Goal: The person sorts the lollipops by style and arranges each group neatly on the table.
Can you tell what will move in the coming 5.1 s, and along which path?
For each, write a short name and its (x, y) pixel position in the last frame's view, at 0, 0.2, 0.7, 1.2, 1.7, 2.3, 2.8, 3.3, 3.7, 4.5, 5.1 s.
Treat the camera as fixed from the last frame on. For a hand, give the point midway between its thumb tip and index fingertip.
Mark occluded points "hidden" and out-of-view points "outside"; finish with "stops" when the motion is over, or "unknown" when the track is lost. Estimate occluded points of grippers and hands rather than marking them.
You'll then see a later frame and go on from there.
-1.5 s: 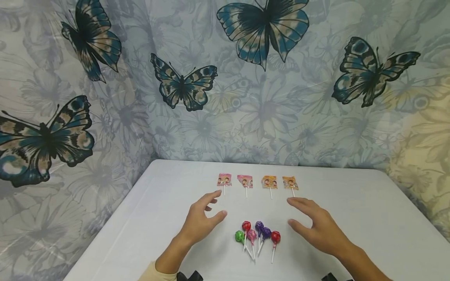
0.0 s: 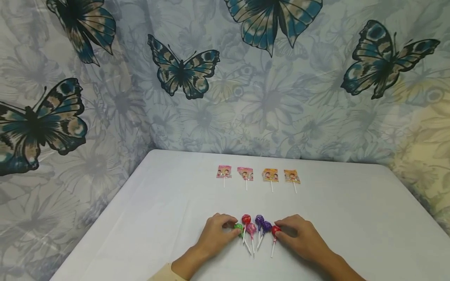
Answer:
green round lollipop: (239, 229) (237, 228) (238, 227) (236, 226) (225, 211) (215, 190) stops
red round lollipop: (276, 230) (276, 231) (276, 232) (277, 232) (277, 232) (276, 232) (277, 232) (278, 231) (278, 230) (275, 212) (260, 198)
left hand: (246, 228) (244, 226) (247, 227) (244, 226) (233, 210) (222, 189) stops
right hand: (281, 231) (281, 230) (280, 233) (279, 233) (281, 233) (280, 233) (280, 233) (281, 232) (282, 230) (279, 213) (264, 199)

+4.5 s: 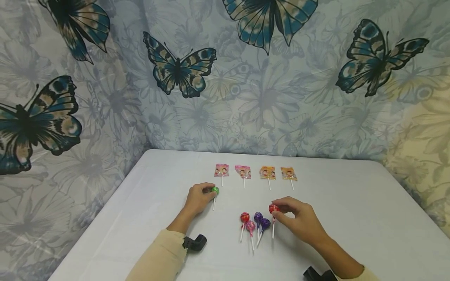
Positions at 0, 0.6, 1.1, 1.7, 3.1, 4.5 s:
red round lollipop: (274, 209) (258, 195) (243, 186) (234, 186) (231, 193) (232, 193)
right hand: (278, 210) (263, 196) (248, 186) (239, 186) (236, 192) (236, 192)

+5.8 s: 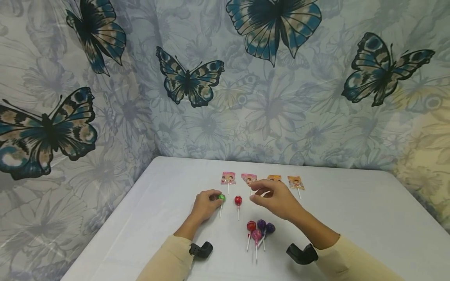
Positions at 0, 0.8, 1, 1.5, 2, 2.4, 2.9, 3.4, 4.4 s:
purple round lollipop: (270, 228) (270, 228) (270, 228) (270, 228) (270, 228) (270, 228) (271, 227) (273, 223) (277, 219)
right hand: (256, 193) (269, 207) (271, 211) (276, 216) (276, 220) (275, 222) (275, 229) (278, 224) (283, 218)

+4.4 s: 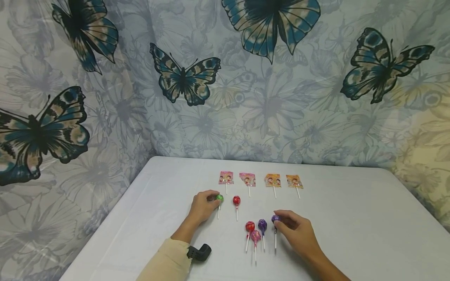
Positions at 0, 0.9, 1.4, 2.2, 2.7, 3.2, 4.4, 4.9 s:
purple round lollipop: (276, 219) (276, 207) (269, 197) (259, 193) (256, 196) (254, 200) stops
right hand: (281, 218) (281, 205) (274, 195) (264, 191) (261, 196) (259, 199) stops

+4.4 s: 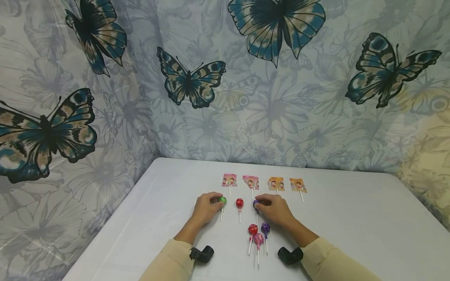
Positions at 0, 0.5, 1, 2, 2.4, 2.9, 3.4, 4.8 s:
right hand: (262, 204) (262, 203) (264, 200) (271, 203) (274, 211) (273, 216) (269, 226) (271, 228)

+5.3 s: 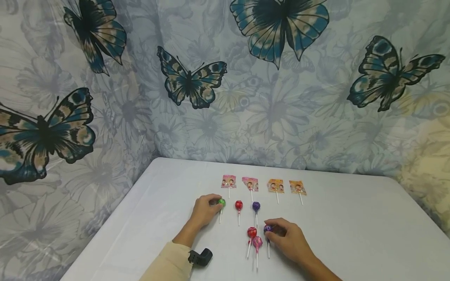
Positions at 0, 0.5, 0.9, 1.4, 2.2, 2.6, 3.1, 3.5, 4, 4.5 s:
purple round lollipop: (268, 229) (269, 227) (270, 227) (271, 222) (283, 195) (281, 192) (277, 193) (272, 199) (270, 204) (269, 206)
right hand: (271, 230) (273, 227) (273, 227) (275, 222) (288, 193) (287, 189) (282, 192) (277, 198) (276, 203) (275, 206)

